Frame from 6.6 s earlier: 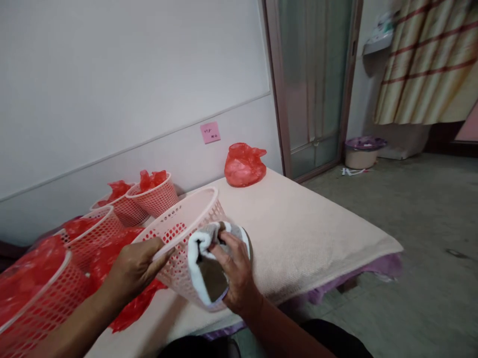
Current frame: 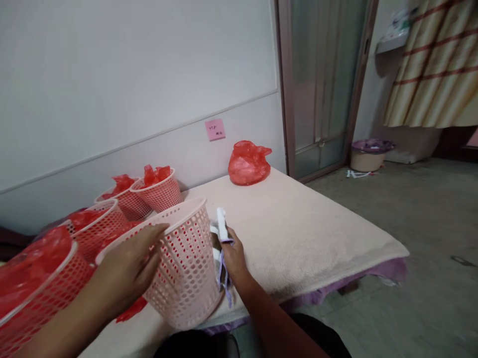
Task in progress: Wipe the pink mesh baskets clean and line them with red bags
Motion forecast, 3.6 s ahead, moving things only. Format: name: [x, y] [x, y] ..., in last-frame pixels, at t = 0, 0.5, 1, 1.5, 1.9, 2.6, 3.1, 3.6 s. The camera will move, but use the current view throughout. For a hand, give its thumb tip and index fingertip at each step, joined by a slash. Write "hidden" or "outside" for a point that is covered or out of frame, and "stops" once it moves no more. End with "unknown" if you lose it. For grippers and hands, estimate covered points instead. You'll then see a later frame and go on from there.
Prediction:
empty pink mesh basket: [173, 264] [182, 234] [185, 254] [189, 275] [192, 293] [193, 288] [196, 263] [185, 268]
gray, white and brown striped cloth: [221, 244] [225, 222] [219, 239] [234, 230] [219, 243] [240, 229] [243, 231] [221, 235]
left hand: [163, 247]/[167, 230] [142, 232]/[137, 243] unknown
right hand: [220, 236]/[219, 225] [229, 236]/[226, 217] [221, 254]/[213, 230] [236, 231]/[227, 217] [223, 247]/[213, 231] [242, 231]/[238, 214] [241, 234]/[241, 215] [222, 242]/[220, 223]

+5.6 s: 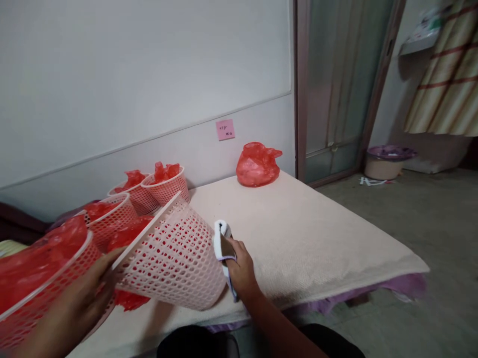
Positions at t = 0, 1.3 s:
empty pink mesh basket: [172, 255] [184, 263]
left hand: [126, 279]/[128, 255] [133, 281]/[140, 272]
right hand: [228, 254]/[222, 239] [234, 246]/[230, 233]

